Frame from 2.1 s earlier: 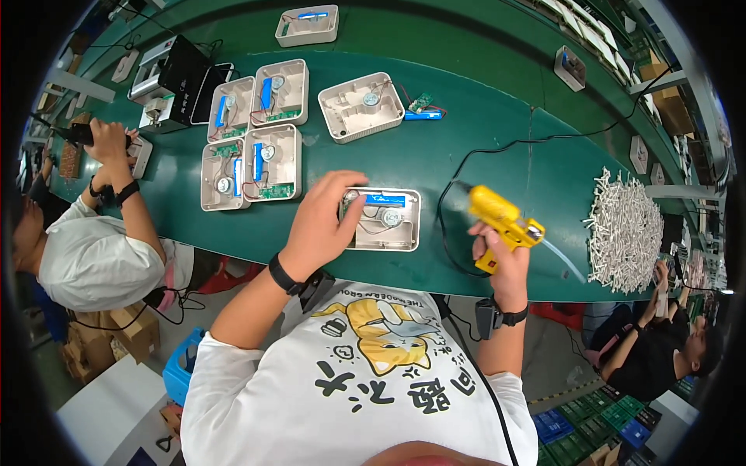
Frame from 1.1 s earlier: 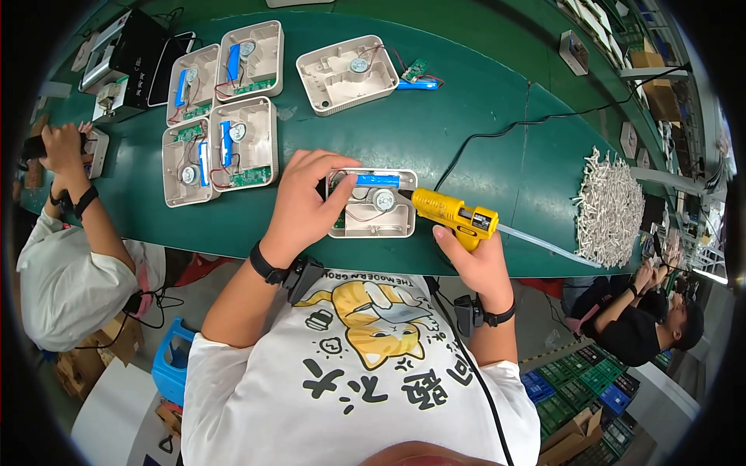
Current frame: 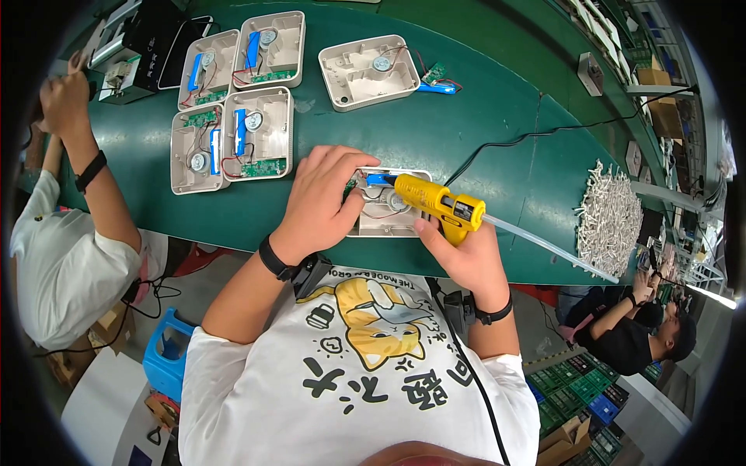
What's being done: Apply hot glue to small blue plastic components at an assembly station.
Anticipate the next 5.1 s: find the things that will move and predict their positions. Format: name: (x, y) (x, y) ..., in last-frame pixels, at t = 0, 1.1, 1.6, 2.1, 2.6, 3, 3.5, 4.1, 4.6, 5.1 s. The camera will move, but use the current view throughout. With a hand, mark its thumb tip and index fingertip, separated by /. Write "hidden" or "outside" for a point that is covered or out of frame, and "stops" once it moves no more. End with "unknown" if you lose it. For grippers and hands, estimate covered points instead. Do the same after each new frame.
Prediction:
yellow hot glue gun: (437, 204) (538, 229) (535, 228) (537, 227) (511, 227) (440, 225) (428, 223) (458, 231) (462, 231) (468, 239)
white plastic housing with electronics: (387, 203) (518, 28) (561, 50) stops
white plastic housing with electronics: outside outside outside (416, 219) (388, 221) (388, 222) stops
blue cylindrical battery: outside outside outside (462, 205) (422, 214) (411, 179) (403, 188) (441, 235) (438, 230) (423, 220)
left hand: (352, 192)/(373, 164) (446, 10)/outside outside (379, 240)/(399, 161) (369, 206)/(362, 191) (362, 187)/(352, 186) (363, 191)/(350, 191) (378, 203)/(379, 194) (377, 197)/(382, 186) (372, 197)/(382, 187)
right hand: (416, 229)/(426, 218) (526, 236)/(523, 227) (523, 235)/(521, 226) (523, 237)/(520, 226) (503, 244)/(499, 232) (435, 246)/(431, 222) (418, 243)/(419, 223) (444, 246)/(446, 232) (448, 246)/(448, 232) (451, 254)/(453, 240)

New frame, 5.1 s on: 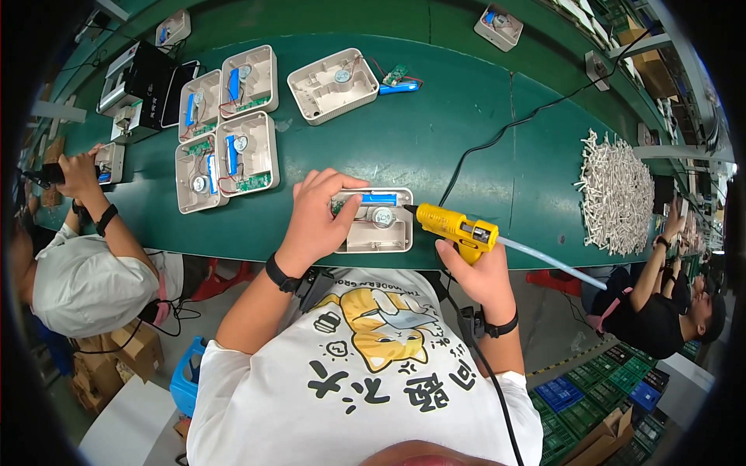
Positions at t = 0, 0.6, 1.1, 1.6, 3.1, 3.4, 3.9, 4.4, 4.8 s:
yellow hot glue gun: (457, 227) (456, 232) (409, 219) (409, 218) (536, 214) (531, 214) (490, 204) (453, 208) (395, 199)
white plastic housing with electronics: (372, 220) (371, 224) (366, 222) (369, 220) (473, 9) stops
white plastic housing with electronics: (247, 154) (247, 154) (247, 154) (247, 154) (305, 188) (345, 209) (348, 218) (364, 209) (364, 209)
blue cylindrical battery: (378, 199) (370, 202) outside stops
blue cylindrical battery: (231, 155) (231, 155) (231, 155) (231, 155) (291, 178) (349, 192) (352, 199) (332, 176) (326, 179)
left hand: (356, 199)/(364, 188) (355, 203)/(363, 191) (345, 212)/(365, 186) (359, 225)/(360, 184) (302, 224)/(295, 218) (329, 232)/(320, 225) (343, 207)/(340, 195) (346, 193)/(338, 179) (332, 197)/(325, 177)
right hand: (441, 244)/(444, 230) (435, 249)/(442, 240) (396, 241)/(403, 222) (405, 240)/(412, 229) (528, 222)/(523, 215) (522, 226)/(516, 216) (481, 226)/(474, 214) (442, 229)/(436, 211) (386, 217)/(389, 202)

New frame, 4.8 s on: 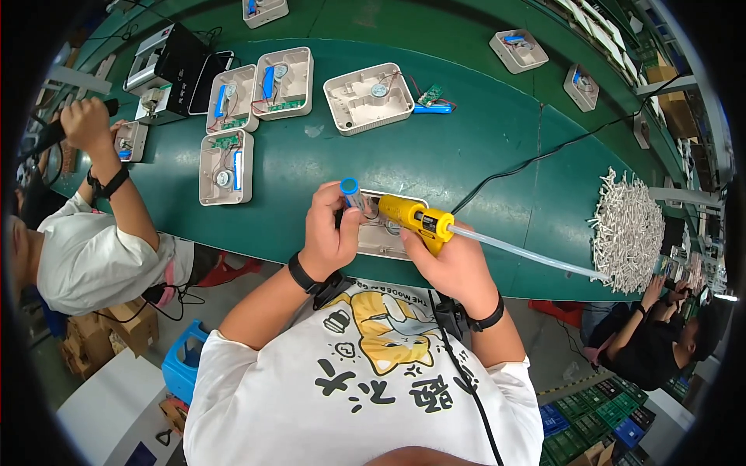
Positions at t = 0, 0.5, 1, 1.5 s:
yellow hot glue gun: (416, 219) (457, 230) (457, 236) (464, 232)
blue cylindrical battery: (352, 193) (365, 192) (391, 208) (395, 206)
left hand: (356, 210)/(351, 189) (360, 206)/(355, 187) (382, 210)/(383, 200) (377, 204)/(379, 193)
right hand: (405, 236)/(410, 221) (440, 248)/(444, 235) (442, 250)/(447, 238) (448, 247)/(449, 232)

